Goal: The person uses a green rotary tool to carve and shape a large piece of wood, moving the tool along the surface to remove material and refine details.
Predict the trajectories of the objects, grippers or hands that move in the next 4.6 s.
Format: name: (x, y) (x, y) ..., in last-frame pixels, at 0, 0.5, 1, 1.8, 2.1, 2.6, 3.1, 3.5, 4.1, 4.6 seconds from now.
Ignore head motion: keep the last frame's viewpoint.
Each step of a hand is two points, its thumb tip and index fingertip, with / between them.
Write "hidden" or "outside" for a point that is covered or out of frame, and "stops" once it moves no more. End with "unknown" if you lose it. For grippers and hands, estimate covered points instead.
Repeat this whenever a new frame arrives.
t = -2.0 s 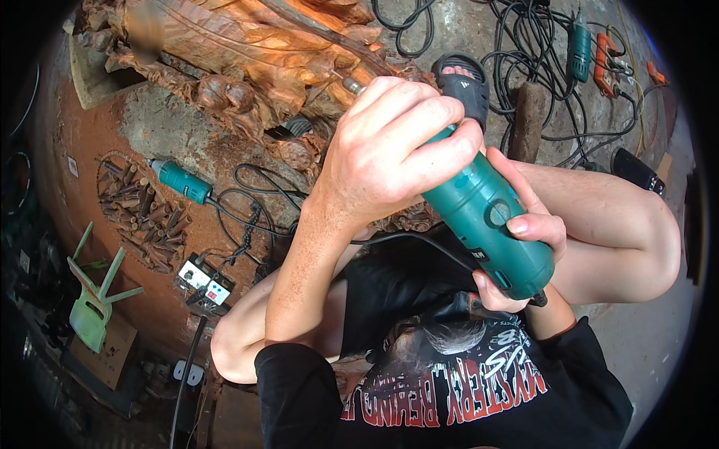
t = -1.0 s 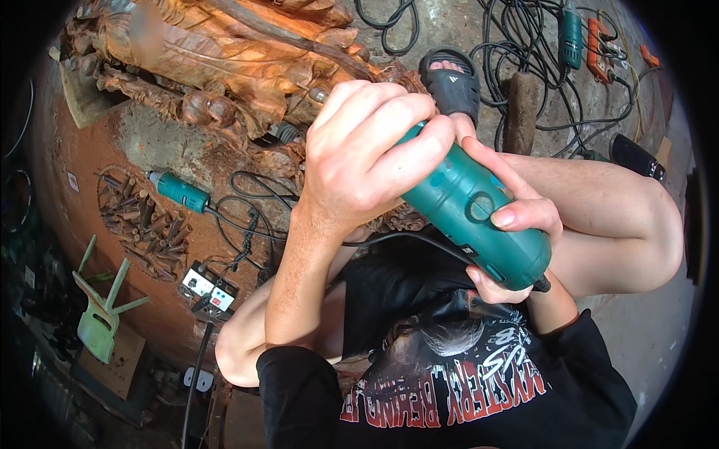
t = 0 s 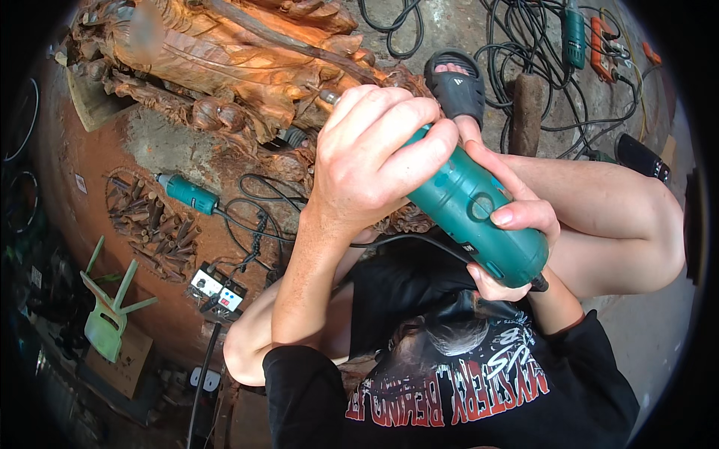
green rotary tool: (452, 191) (454, 191) (456, 192) (453, 188) (451, 187) (445, 183) (442, 180) (443, 182) (446, 188) (438, 179)
left hand: (434, 152)/(437, 126) (437, 156)/(441, 128) (441, 159)/(444, 130) (437, 154)/(440, 126) (439, 154)/(442, 125) (435, 143)/(435, 115) (427, 138)/(426, 110) (432, 142)/(431, 114) (438, 149)/(441, 122) (427, 142)/(427, 112)
right hand: (464, 265)/(491, 215) (466, 269)/(493, 218) (470, 272)/(496, 216) (467, 271)/(494, 217) (462, 270)/(491, 218) (459, 261)/(487, 214) (453, 243)/(483, 211) (455, 251)/(482, 213) (451, 260)/(481, 223) (455, 250)/(482, 209)

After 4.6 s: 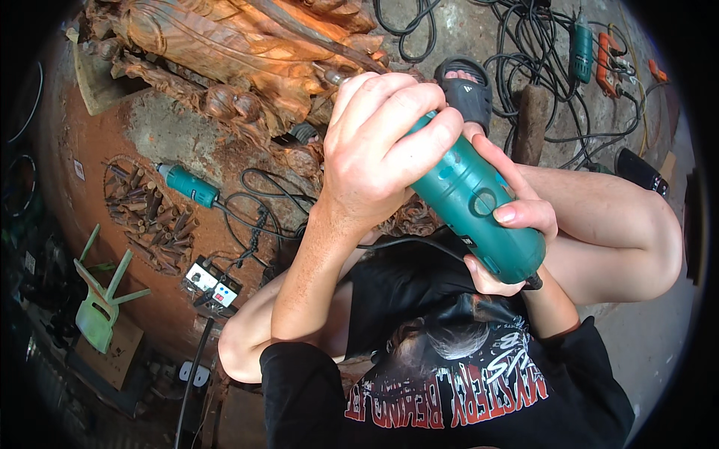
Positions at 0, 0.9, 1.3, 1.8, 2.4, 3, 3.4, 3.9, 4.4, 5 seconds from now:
green rotary tool: (452, 183) (456, 193) (451, 182) (457, 195) (458, 192) (457, 194) (463, 215) (446, 219) (438, 201) (435, 193)
left hand: (442, 147)/(445, 116) (450, 156)/(457, 128) (441, 147)/(443, 116) (449, 153)/(455, 127) (447, 154)/(456, 127) (448, 157)/(456, 130) (459, 178)/(471, 156) (439, 185)/(456, 166) (425, 171)/(438, 144) (426, 161)/(432, 132)
right hand: (462, 254)/(493, 214) (456, 266)/(489, 232) (464, 251)/(491, 214) (461, 261)/(488, 234) (461, 264)/(495, 226) (463, 254)/(487, 227) (459, 292)/(502, 251) (461, 299)/(486, 249) (456, 282)/(479, 234) (451, 279)/(479, 219)

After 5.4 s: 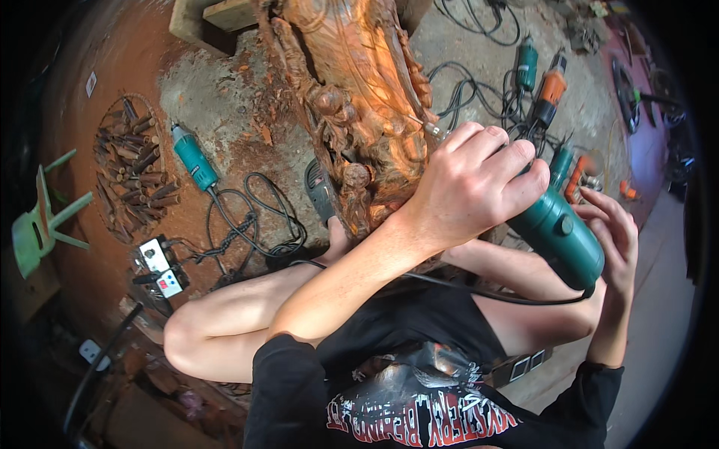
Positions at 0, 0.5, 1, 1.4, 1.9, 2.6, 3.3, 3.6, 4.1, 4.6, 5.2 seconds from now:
green rotary tool: (532, 210) (501, 301) (542, 260) (533, 268) (540, 232) (496, 241) (440, 233) (447, 230) (460, 193) (454, 176) (450, 172)
large carved wooden statue: (354, 81) (354, 81) (354, 81) (326, 105) (329, 118) stops
left hand: (517, 184)/(530, 168) (495, 280)/(514, 268) (363, 171)/(284, 151) (305, 157)/(270, 147) (301, 182)/(260, 169) (487, 216)/(496, 206) (442, 203)/(447, 186) (438, 196)/(444, 176) (445, 169)/(447, 157) (437, 156)/(435, 141) (430, 148)/(428, 136)
right hand: (585, 234)/(575, 193) (544, 368)/(535, 299) (542, 314)/(523, 260) (531, 320)/(517, 261) (567, 308)/(542, 214) (543, 323)/(548, 239) (486, 282)/(482, 237) (504, 292)/(496, 239) (493, 278)/(526, 203) (495, 246)/(512, 182) (484, 240)/(508, 165)

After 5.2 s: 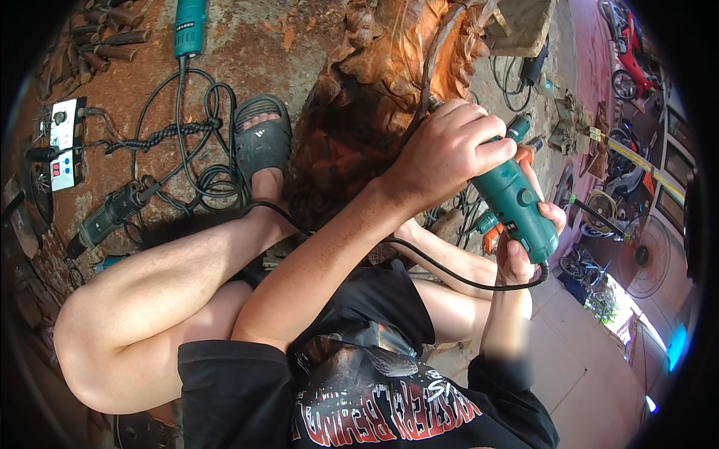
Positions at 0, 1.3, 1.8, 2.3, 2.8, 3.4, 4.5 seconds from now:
green rotary tool: (502, 183) (485, 231) (468, 224) (470, 222) (467, 227) (474, 227) (484, 218)
left hand: (492, 156)/(504, 148) (482, 198)/(500, 193) (469, 192)/(490, 179) (470, 193)/(491, 178) (469, 201)/(489, 188) stops
right hand: (511, 245)/(542, 202) (481, 294)/(516, 257) (473, 301)/(507, 258) (477, 288)/(504, 254) (473, 292)/(510, 256) (478, 277)/(521, 251) (496, 232)/(535, 232)

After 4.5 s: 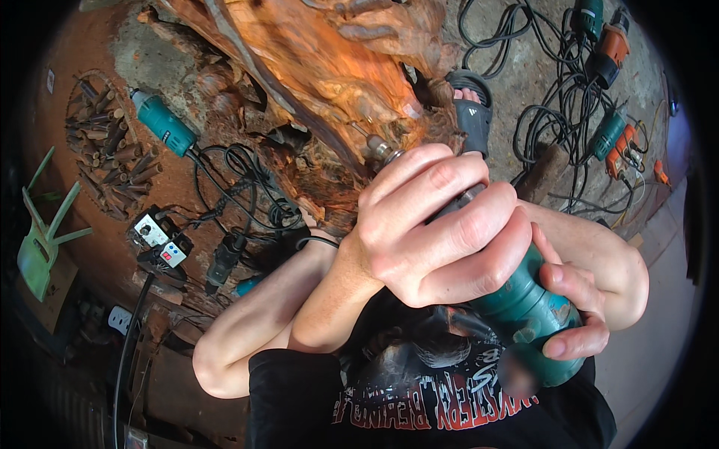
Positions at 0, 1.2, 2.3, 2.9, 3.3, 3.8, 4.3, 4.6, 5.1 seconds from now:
green rotary tool: (494, 278) (483, 274) (486, 282) (488, 283) (489, 284) (487, 282) (486, 280) (485, 274) (482, 269)
left hand: (499, 214)/(521, 214) (492, 202)/(509, 200) (495, 207)/(511, 217) (496, 208)/(513, 218) (497, 211)/(516, 221) (488, 211)/(514, 217) (486, 212)/(510, 206) (488, 210)/(506, 201) (487, 203)/(501, 192)
right hand: (511, 302)/(562, 334) (519, 272)/(535, 324) (506, 226)/(556, 347) (511, 204)/(589, 330) (493, 239)/(582, 329) (501, 227)/(552, 329) (503, 254)/(525, 336) (507, 249)/(517, 339) (525, 244)/(523, 292)

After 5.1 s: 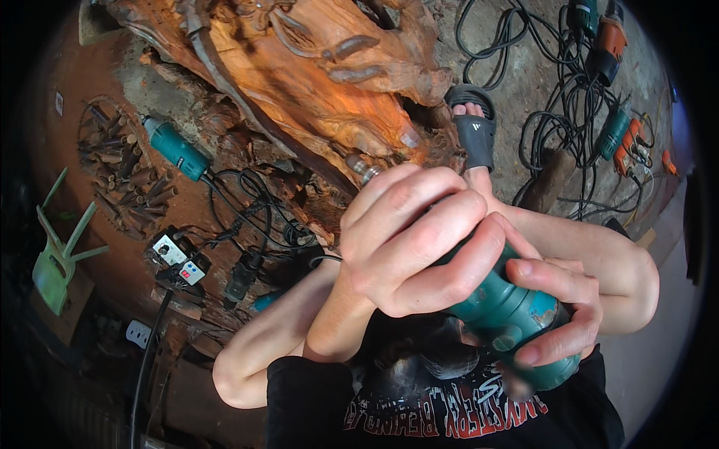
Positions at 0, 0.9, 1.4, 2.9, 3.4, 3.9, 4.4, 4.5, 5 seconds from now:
green rotary tool: (479, 290) (482, 298) (479, 295) (489, 306) (480, 297) (475, 311) (473, 313) (472, 312) (464, 313)
left hand: (484, 225)/(493, 219) (492, 236)/(503, 237) (491, 240)/(501, 235) (497, 252)/(507, 271) (487, 248)/(496, 259) (492, 267)/(495, 282) (498, 260)/(495, 275) (495, 257)/(494, 273) (479, 253)/(489, 266)
right hand: (523, 262)/(517, 310) (515, 294)/(527, 342) (509, 304)/(523, 356) (496, 327)/(501, 361) (488, 347)/(510, 364) (465, 355)/(486, 375) (452, 370)/(479, 384) (452, 375)/(478, 376) (450, 367)/(484, 339)

